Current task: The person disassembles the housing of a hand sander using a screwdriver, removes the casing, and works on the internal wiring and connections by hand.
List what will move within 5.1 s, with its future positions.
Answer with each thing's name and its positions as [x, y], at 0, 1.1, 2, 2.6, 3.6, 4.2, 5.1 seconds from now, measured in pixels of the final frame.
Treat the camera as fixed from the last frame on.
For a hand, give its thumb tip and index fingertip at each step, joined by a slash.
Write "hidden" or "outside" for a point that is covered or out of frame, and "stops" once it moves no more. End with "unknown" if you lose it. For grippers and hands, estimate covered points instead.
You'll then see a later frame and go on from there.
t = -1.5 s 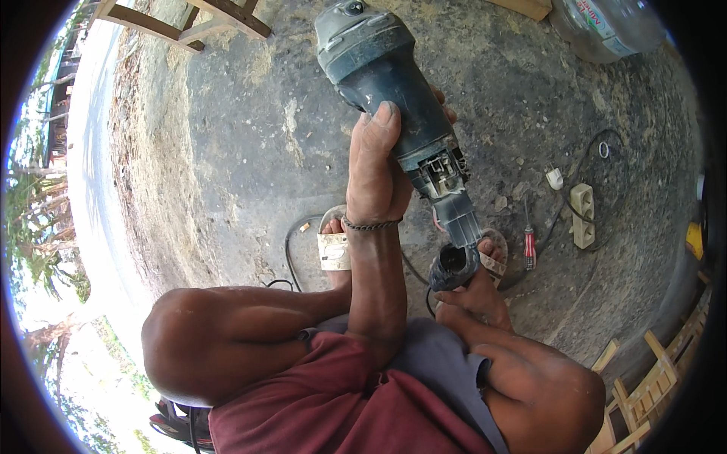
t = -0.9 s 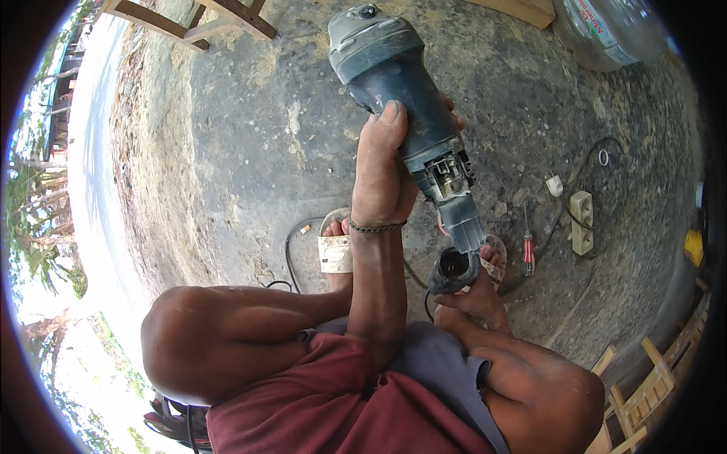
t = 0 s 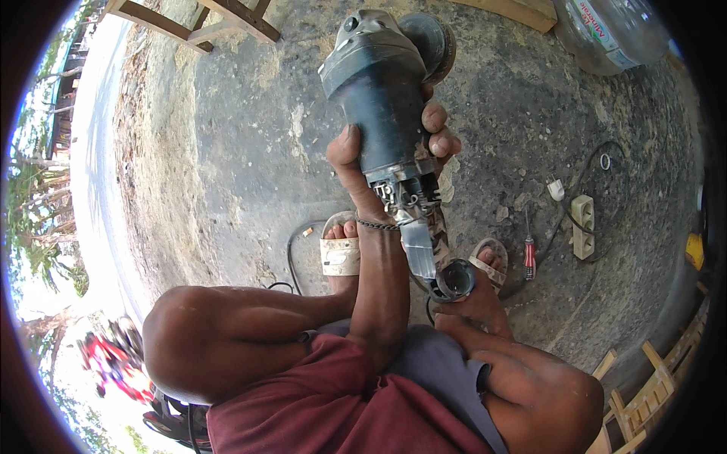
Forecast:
dark blue electric hand sander: [386, 119] [385, 128] [378, 123] [371, 124] [429, 108] [468, 112] [482, 122]
dark plastic sander casing: [452, 280] [438, 300] [445, 288] [451, 287] [475, 257] [457, 278] [457, 278]
left hand: [326, 134]/[423, 84] [329, 147]/[428, 97] [320, 138]/[411, 90] [326, 147]/[405, 92] [403, 105]/[437, 93] [452, 99]/[489, 101] [484, 117]/[502, 112]
right hand: [435, 311]/[439, 269] [436, 323]/[441, 277] [440, 316]/[444, 273] [439, 316]/[444, 271] [460, 286]/[473, 243] [552, 297]/[565, 240] [542, 197]/[544, 178]

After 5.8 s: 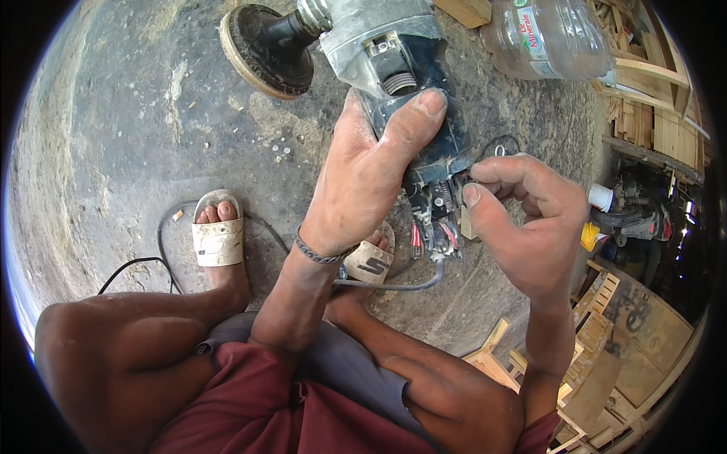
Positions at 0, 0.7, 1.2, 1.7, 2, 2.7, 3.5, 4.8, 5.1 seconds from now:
dark blue electric hand sander: [411, 100] [414, 103] [425, 108] [431, 111] [435, 109] [437, 112] [441, 115] [436, 108] [430, 112]
left hand: [436, 98]/[427, 87] [431, 101]/[424, 91] [399, 90]/[439, 104] [413, 96]/[443, 109] [432, 104]/[453, 112] [442, 109]/[452, 112] [475, 131]/[445, 97] [453, 114]/[443, 104] [463, 123]/[427, 89]
right hand: [475, 188]/[477, 177] [467, 185]/[477, 179] [477, 214]/[488, 200] [478, 216]/[493, 201] [477, 218]/[495, 205] [483, 222]/[500, 206] [485, 216]/[501, 201] [480, 213]/[496, 193] [477, 199]/[487, 187]

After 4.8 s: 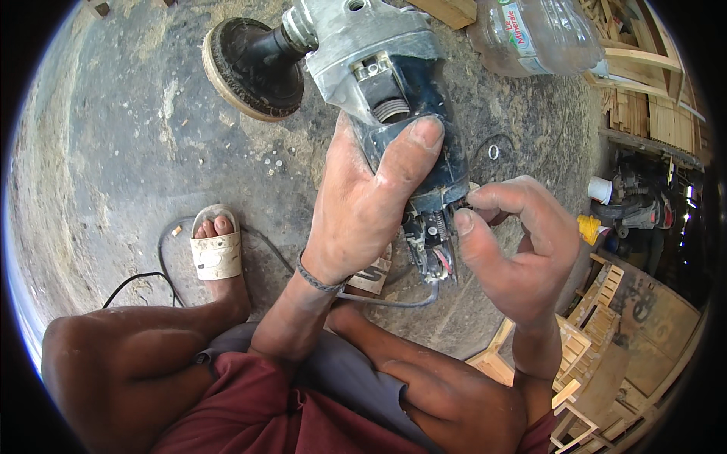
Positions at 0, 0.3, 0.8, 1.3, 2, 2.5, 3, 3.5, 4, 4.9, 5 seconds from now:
dark blue electric hand sander: [411, 116] [405, 121] [405, 123] [397, 116] [406, 120] [402, 117] [400, 116] [405, 117] [400, 118] [392, 113] [393, 113]
left hand: [426, 121]/[420, 110] [436, 129]/[403, 97] [431, 127]/[404, 98] [389, 111]/[410, 116] [406, 116]/[413, 111] [390, 112]/[411, 118] [387, 113]/[414, 121] [386, 113]/[417, 126] [380, 112]/[413, 118] [371, 105]/[399, 109] [371, 105]/[401, 111]
right hand: [463, 217]/[477, 197] [460, 203]/[470, 191] [462, 203]/[471, 191] [463, 208]/[468, 192] [463, 208]/[469, 198] [459, 213]/[468, 207] [461, 206]/[485, 199] [458, 206]/[481, 199] [453, 211]/[487, 162] [450, 207]/[465, 178] [446, 207]/[464, 183]

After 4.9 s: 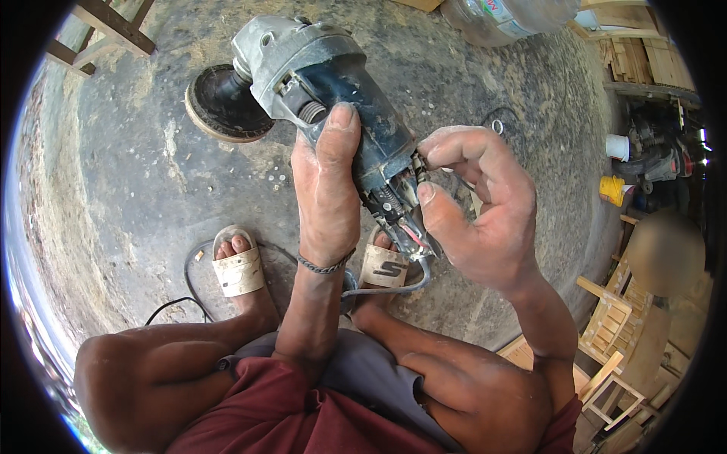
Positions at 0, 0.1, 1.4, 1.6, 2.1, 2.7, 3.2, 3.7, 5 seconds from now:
left hand: [326, 110]/[366, 105] [324, 109]/[368, 106] [337, 113]/[373, 110] [336, 112]/[375, 112] [346, 113]/[377, 113] [344, 109]/[376, 109] [348, 109]/[370, 107] [383, 119]/[353, 95] [356, 108]/[373, 106]
right hand: [431, 191]/[437, 159] [425, 192]/[435, 164] [431, 190]/[440, 170] [430, 191]/[438, 168] [434, 195]/[440, 182] [424, 192]/[429, 181] [430, 188]/[436, 171] [448, 181]/[448, 168] [443, 179]/[444, 167]

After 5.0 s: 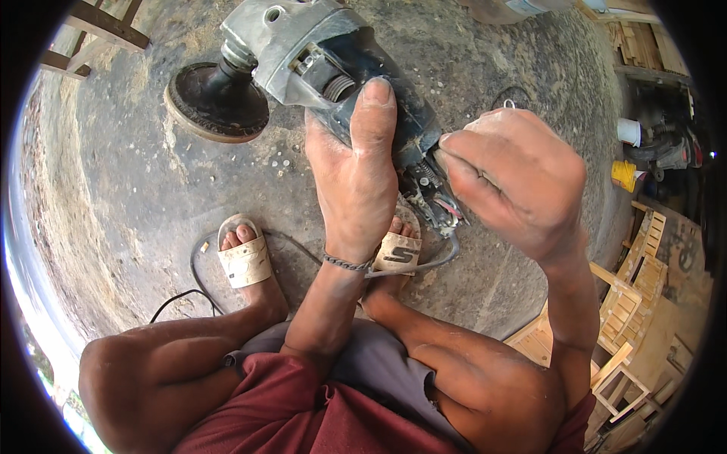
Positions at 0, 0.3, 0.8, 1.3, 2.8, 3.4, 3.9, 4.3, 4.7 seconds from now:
left hand: [355, 83]/[376, 82] [349, 86]/[378, 86] [351, 90]/[377, 85] [340, 94]/[369, 85] [339, 97]/[365, 81] [331, 95]/[363, 80] [336, 98]/[374, 84] stops
right hand: [456, 160]/[458, 146] [464, 225]/[501, 221] [491, 359]/[521, 294] [465, 367]/[506, 307] [421, 351]/[489, 293] [439, 297]/[496, 276] [461, 182]/[470, 156] [457, 177]/[470, 152] [452, 181]/[469, 156]

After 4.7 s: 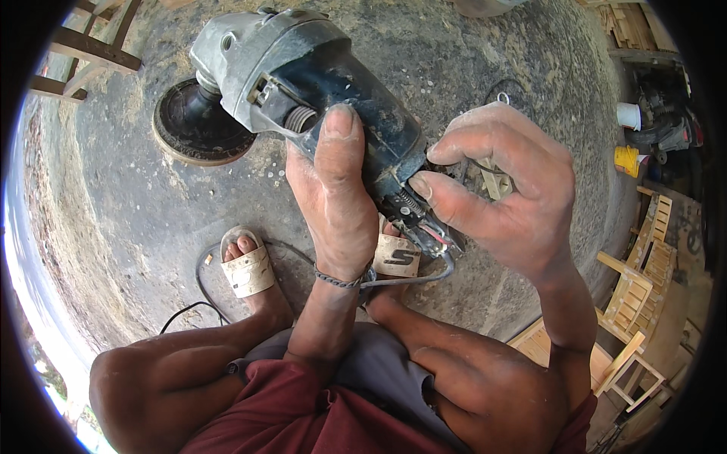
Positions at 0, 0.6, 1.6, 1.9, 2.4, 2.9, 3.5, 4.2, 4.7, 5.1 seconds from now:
dark blue electric hand sander: [343, 104] [346, 105] [352, 110] [359, 111] [357, 110] [355, 106] [347, 105] [365, 103] [347, 99] [341, 99]
left hand: [308, 112]/[356, 96] [305, 106]/[367, 93] [310, 97]/[377, 95] [311, 94]/[373, 89] [303, 95]/[368, 89] [312, 98]/[373, 94] [328, 99]/[355, 86] [357, 97]/[370, 88] [315, 100]/[352, 90] [342, 99]/[352, 88]
right hand: [434, 182]/[448, 155] [439, 184]/[443, 160] [437, 179]/[433, 159] [440, 165]/[433, 141] [436, 168]/[431, 147] [440, 171]/[438, 148] [449, 169]/[452, 160] [454, 170]/[462, 166] [445, 163]/[454, 152] [441, 169]/[431, 134]

